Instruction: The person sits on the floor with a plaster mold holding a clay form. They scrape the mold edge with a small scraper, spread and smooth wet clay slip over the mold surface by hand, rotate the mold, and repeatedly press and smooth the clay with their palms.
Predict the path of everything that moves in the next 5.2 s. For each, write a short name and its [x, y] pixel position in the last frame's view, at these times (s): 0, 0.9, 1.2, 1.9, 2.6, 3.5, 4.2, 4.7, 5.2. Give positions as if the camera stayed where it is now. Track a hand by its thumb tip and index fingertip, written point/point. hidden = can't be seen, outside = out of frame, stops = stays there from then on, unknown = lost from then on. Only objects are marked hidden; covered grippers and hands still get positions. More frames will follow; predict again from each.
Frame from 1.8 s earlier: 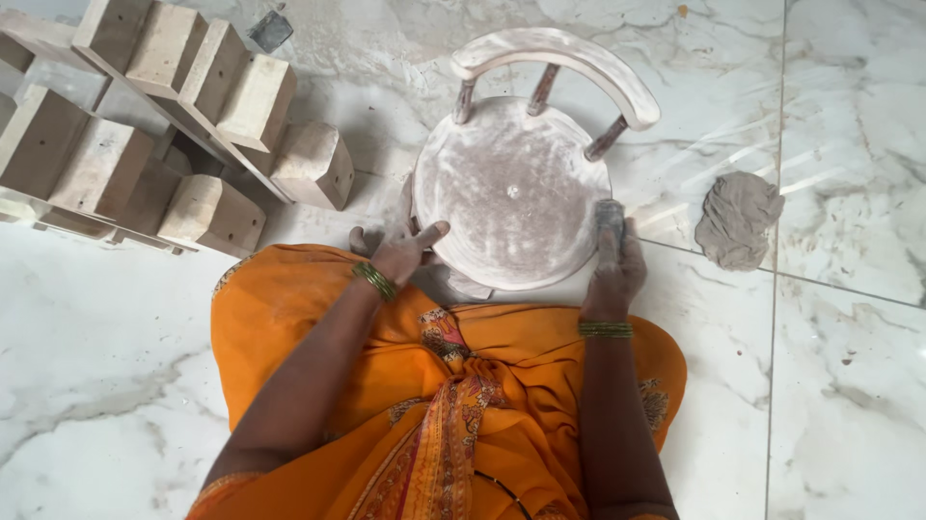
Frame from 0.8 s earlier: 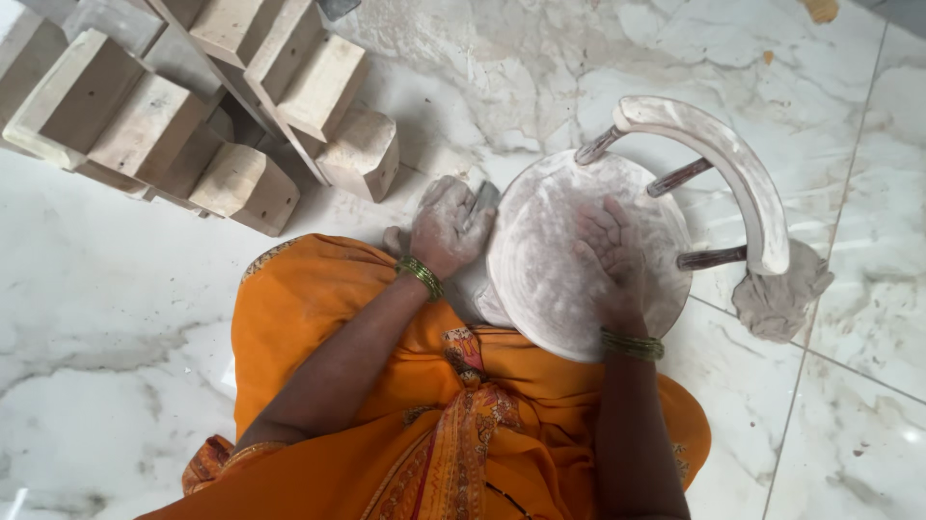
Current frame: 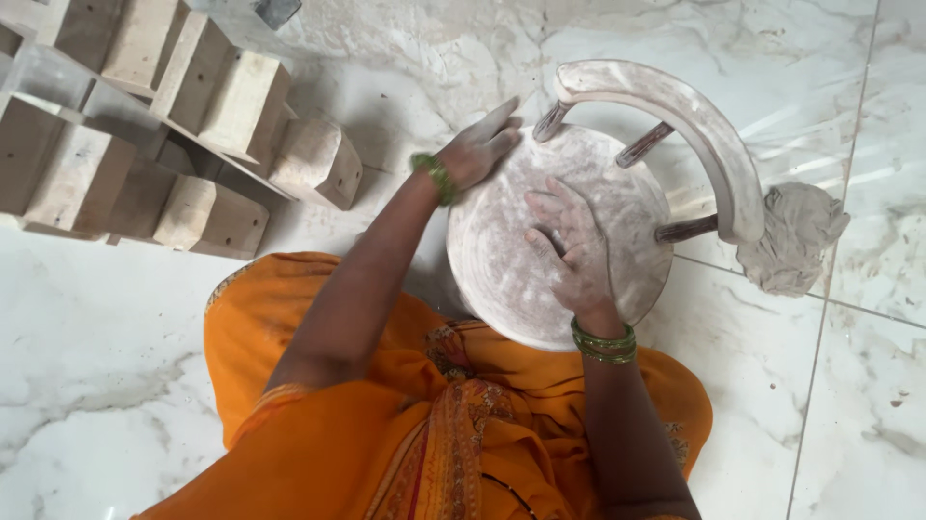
left hand: [516, 133]/[512, 101] [490, 151]/[479, 111] [475, 232]/[449, 186] [478, 212]/[464, 165] [478, 243]/[459, 195] [474, 200]/[479, 163] [501, 208]/[500, 160] [493, 181]/[477, 134] [560, 160]/[553, 110]
right hand: [527, 236]/[551, 179] [522, 224]/[538, 174] [522, 224]/[534, 179] [528, 227]/[537, 187] [527, 230]/[535, 192] [525, 226]/[536, 187] [532, 213]/[543, 179] [530, 216]/[544, 178] [524, 220]/[539, 181]

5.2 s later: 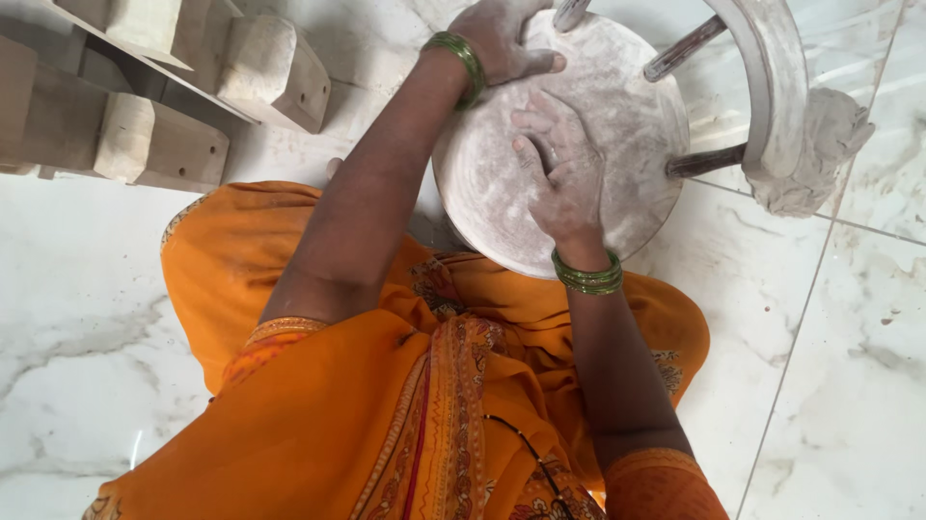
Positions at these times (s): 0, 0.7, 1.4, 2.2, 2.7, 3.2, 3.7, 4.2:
small round chair with curved backrest: [564, 142] [569, 124] [571, 127] [582, 119] stops
left hand: [557, 69]/[551, 7] [480, 139]/[433, 89] [471, 135]/[430, 91] [490, 161]/[465, 111] [491, 63]/[485, 8] [492, 92]/[480, 40] [494, 165]/[481, 116] [489, 45]/outside
right hand: [517, 140]/[534, 93] [540, 148]/[549, 110] [506, 157]/[531, 110] [515, 146]/[536, 101] [516, 147]/[536, 99] [516, 151]/[534, 102] [515, 151]/[534, 102] [509, 148]/[527, 99]

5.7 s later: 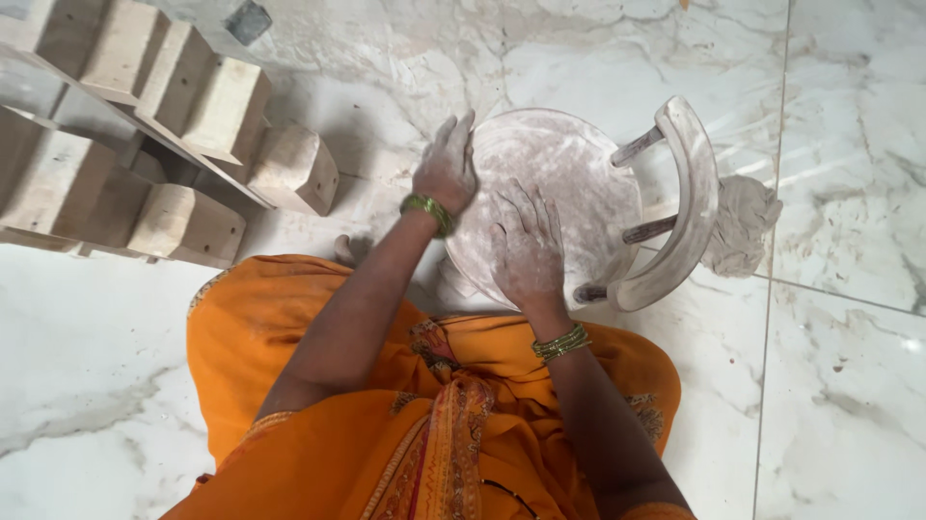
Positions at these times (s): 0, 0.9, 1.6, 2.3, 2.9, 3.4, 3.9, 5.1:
small round chair with curved backrest: [544, 208] [549, 202] [559, 200] [564, 198] [559, 198] [554, 193] [553, 187] [502, 202]
small gray sandpaper piece: hidden hidden hidden hidden hidden hidden [524, 248] [593, 233]
left hand: [468, 143]/[472, 107] [471, 193]/[480, 147] [478, 175]/[490, 131] [477, 171]/[472, 134] [465, 146]/[434, 118] [523, 230]/[505, 179] [532, 144]/[502, 100] [452, 252]/[387, 213]
right hand: [494, 226]/[500, 192] [498, 224]/[501, 188] [509, 222]/[509, 184] [510, 221]/[520, 180] [512, 217]/[530, 175] [500, 262]/[512, 214] [541, 254]/[546, 217] [640, 208]/[642, 193]

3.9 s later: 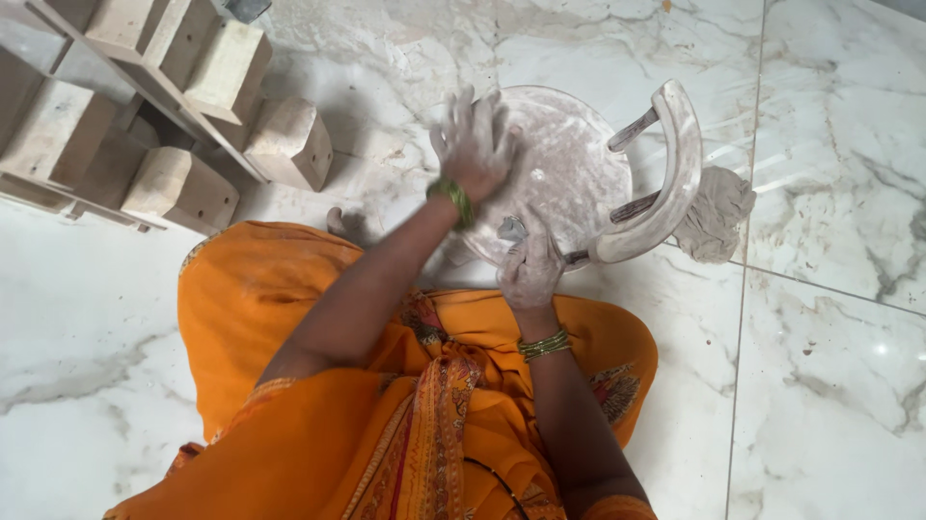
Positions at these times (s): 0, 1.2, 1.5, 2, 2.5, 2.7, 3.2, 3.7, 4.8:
small round chair with curved backrest: [541, 173] [492, 184] [490, 187] [488, 195] [497, 176] stops
small gray sandpaper piece: [512, 230] [579, 220] [593, 218] hidden hidden hidden hidden hidden hidden
left hand: [522, 132]/[493, 90] [442, 232]/[379, 192] [523, 201]/[498, 141] [570, 209]/[586, 169] [578, 183]/[588, 143] [576, 195]/[589, 161] [582, 190]/[591, 159] stops
right hand: [528, 236]/[534, 200] [624, 196]/[626, 181] [582, 202]/[593, 191] [578, 223]/[607, 199] [587, 201]/[611, 175] [585, 212]/[604, 188] [579, 222]/[605, 206] [586, 197]/[602, 174] [590, 191]/[601, 172]

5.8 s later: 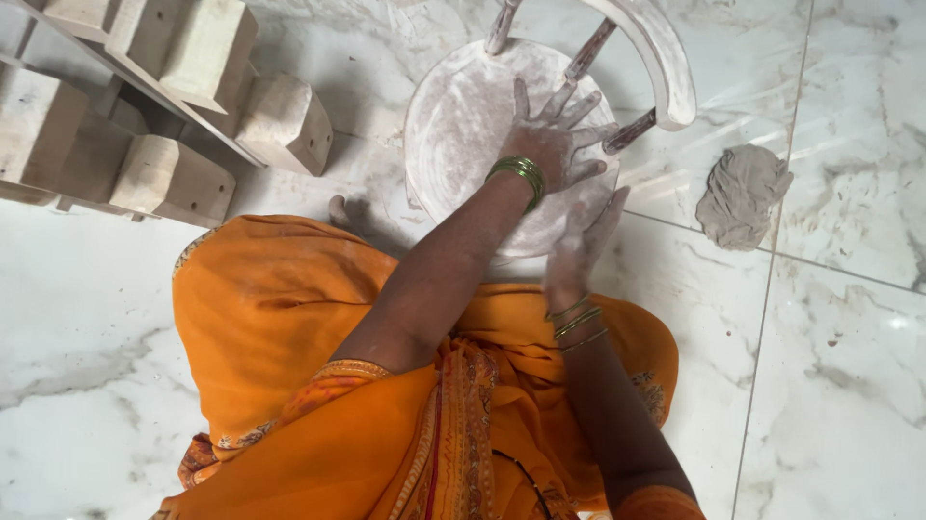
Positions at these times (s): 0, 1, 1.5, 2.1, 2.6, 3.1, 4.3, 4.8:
right hand: [581, 205]/[619, 187] [615, 179]/[611, 159] [595, 202]/[630, 185] [575, 214]/[621, 195] [575, 207]/[613, 180] [611, 177]/[630, 152] stops

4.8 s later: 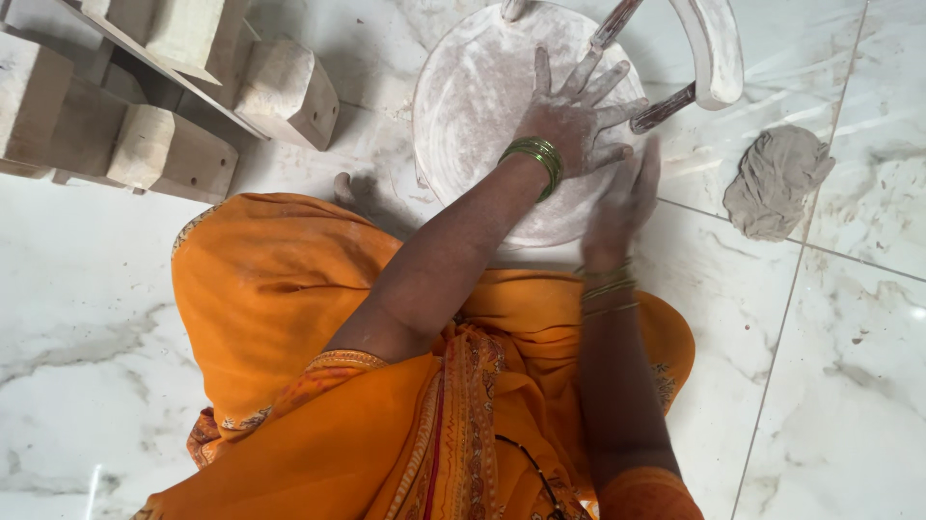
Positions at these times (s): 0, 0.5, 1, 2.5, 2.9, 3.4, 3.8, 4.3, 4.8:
left hand: [630, 156]/[642, 103] [629, 157]/[640, 105] [597, 227]/[616, 150] [602, 212]/[623, 173] [610, 223]/[616, 182] [605, 219]/[611, 190] [607, 208]/[617, 186] [608, 205]/[619, 181] [612, 207]/[626, 181]
right hand: [633, 158]/[658, 137] [607, 196]/[643, 180] [676, 166]/[681, 157] [631, 161]/[640, 128] [654, 123]/[673, 86] [635, 152]/[660, 105] [638, 177]/[643, 142] [630, 158]/[640, 127] [645, 152]/[674, 103]

